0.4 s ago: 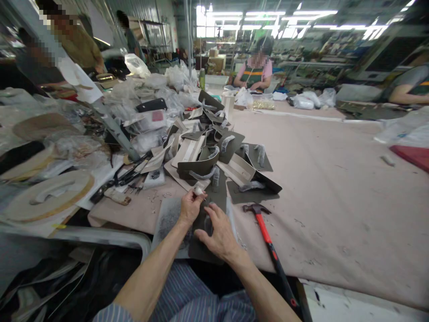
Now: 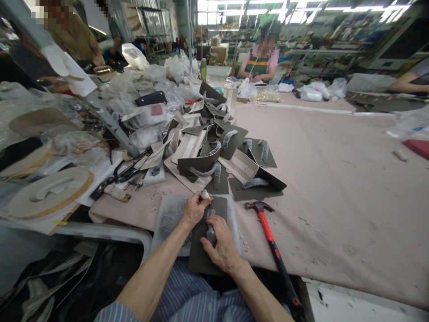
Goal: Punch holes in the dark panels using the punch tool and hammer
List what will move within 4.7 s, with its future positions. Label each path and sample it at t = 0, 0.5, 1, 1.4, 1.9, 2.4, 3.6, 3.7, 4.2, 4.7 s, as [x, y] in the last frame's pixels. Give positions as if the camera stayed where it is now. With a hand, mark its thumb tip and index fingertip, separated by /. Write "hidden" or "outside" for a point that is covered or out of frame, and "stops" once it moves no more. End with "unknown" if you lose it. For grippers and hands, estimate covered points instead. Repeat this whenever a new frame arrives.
red and black claw hammer: [271, 241] [271, 241] [268, 234] [267, 205] [304, 172] [267, 223] [273, 235] stops
metal punch tool: [204, 196] [206, 197] [209, 199] [211, 202] [212, 202] [212, 203] [181, 195] [183, 197] [192, 197] [200, 199]
dark panel with handle and beige back: [208, 234] [211, 233] [211, 237] [208, 237] [208, 238] [207, 238] [202, 232] [206, 225] [206, 232] [207, 234]
left hand: [211, 199]/[210, 197] [213, 201]/[212, 198] [213, 203]/[214, 202] [212, 205]/[215, 204] [211, 206]/[216, 206] [213, 206]/[216, 205] [186, 196]/[185, 198] [190, 199]/[189, 200] [200, 199]/[199, 198] [206, 201]/[205, 199]
right hand: [205, 240]/[206, 225] [205, 242]/[205, 224] [266, 238]/[268, 238] [259, 216]/[262, 225] [272, 191]/[270, 197] [267, 225]/[267, 225] [223, 224]/[222, 218] [224, 220]/[225, 215] [205, 226]/[211, 235] [215, 225]/[210, 233]

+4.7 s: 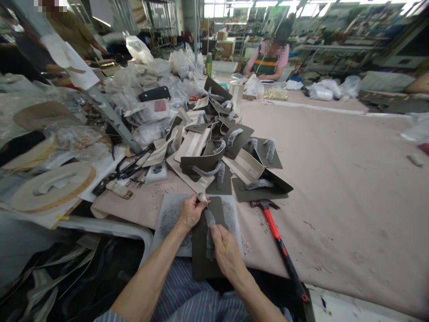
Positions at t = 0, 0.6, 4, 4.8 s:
metal punch tool: [202, 199] [206, 202] [192, 194] [197, 194]
left hand: [208, 201]/[207, 199] [208, 205]/[211, 202] [200, 196]/[197, 200] [203, 197]/[200, 197]
right hand: [217, 226]/[211, 234] [271, 239]/[275, 246] [246, 173]/[245, 174] unknown

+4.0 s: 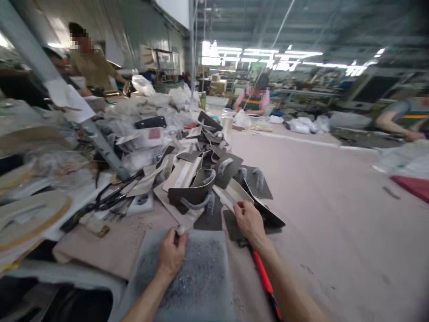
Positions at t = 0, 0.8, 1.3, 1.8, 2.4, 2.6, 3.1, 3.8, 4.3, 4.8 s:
red and black claw hammer: [265, 282] [265, 282] [265, 282] [265, 282] [265, 282] [265, 282] [270, 297] [257, 230] [259, 268] [263, 277]
metal punch tool: [180, 232] [185, 230] [178, 233] [194, 237] [195, 237] [196, 237] [198, 239] [200, 243] [201, 248] [205, 243]
dark panel with handle and beige back: [191, 197] [191, 197] [194, 298] [197, 300] [200, 299] [201, 300] [200, 297] [199, 298] [197, 306] [199, 308]
left hand: [188, 234]/[185, 239] [192, 234]/[188, 235] [186, 235]/[185, 234] [200, 242]/[200, 239] [201, 241]/[200, 238] [201, 243]/[201, 240] [200, 246]/[202, 244] [200, 249]/[203, 251] [203, 252]/[206, 249] [211, 253]/[207, 251]

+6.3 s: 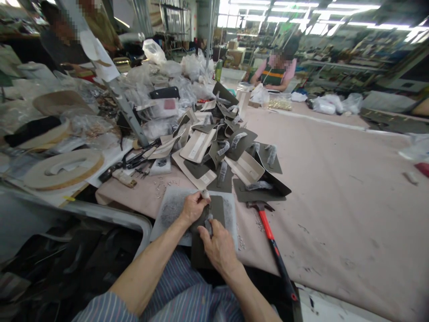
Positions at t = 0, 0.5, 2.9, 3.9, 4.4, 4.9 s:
metal punch tool: [204, 195] [208, 199] hidden [188, 191] [204, 193] [206, 193]
dark panel with handle and beige back: [222, 176] [222, 176] [222, 176] [207, 229] stops
right hand: [202, 228]/[206, 223] [265, 241]/[268, 245] [189, 208]/[188, 201] [210, 232]/[212, 215] [217, 228]/[218, 216] [267, 241]/[268, 244]

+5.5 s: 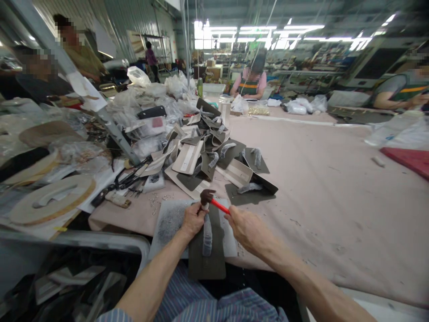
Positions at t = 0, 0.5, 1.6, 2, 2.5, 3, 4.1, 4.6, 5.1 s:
red and black claw hammer: [226, 210] [235, 215] [259, 236] [266, 243] [266, 243] [266, 243] hidden [261, 233] [263, 238]
metal punch tool: [204, 207] [205, 206] [187, 200] [193, 199] [203, 203] [207, 204] [210, 208] [210, 209] [191, 197]
dark panel with handle and beige back: [206, 241] [205, 241] [224, 210] [204, 241] [208, 240] stops
left hand: [205, 209]/[207, 209] [205, 209]/[208, 209] [192, 200]/[193, 203] [199, 200]/[199, 200] [208, 207]/[208, 205] [210, 209]/[209, 210] [210, 212]/[212, 213] [211, 213]/[213, 212] [203, 201]/[201, 203]
right hand: [228, 211]/[232, 217] [235, 219]/[238, 225] [236, 205]/[238, 205] [210, 228]/[215, 215] [205, 232]/[207, 224] [231, 224]/[235, 216] unknown

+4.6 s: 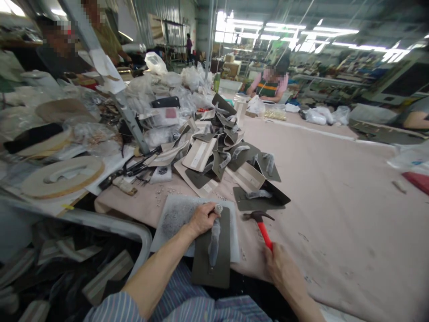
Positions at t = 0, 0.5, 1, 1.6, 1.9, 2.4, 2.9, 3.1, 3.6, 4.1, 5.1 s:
red and black claw hammer: [268, 243] [272, 249] [272, 249] [272, 249] [272, 249] [272, 249] [272, 249] [272, 249] [270, 251] [236, 226] [267, 236]
metal punch tool: [217, 210] [198, 195] [201, 196] [204, 198] [204, 197] [201, 200] [205, 204] [206, 204] [210, 210] stops
dark panel with handle and beige back: [212, 246] [214, 245] [78, 263] hidden hidden hidden hidden hidden hidden hidden hidden
dark panel with handle and beige back: [258, 198] [258, 198] [258, 198] [253, 196] [264, 198] [210, 244] stops
left hand: [217, 214]/[220, 214] [210, 201]/[208, 202] unknown
right hand: [266, 243]/[266, 247] [218, 240]/[216, 244] [168, 228]/[167, 216] [264, 196]/[261, 190] [262, 195]/[263, 194] [211, 233]/[212, 220] [209, 233]/[209, 238] [209, 234]/[209, 235] [268, 252]/[271, 257] [241, 227]/[245, 235] [245, 240]/[240, 226]

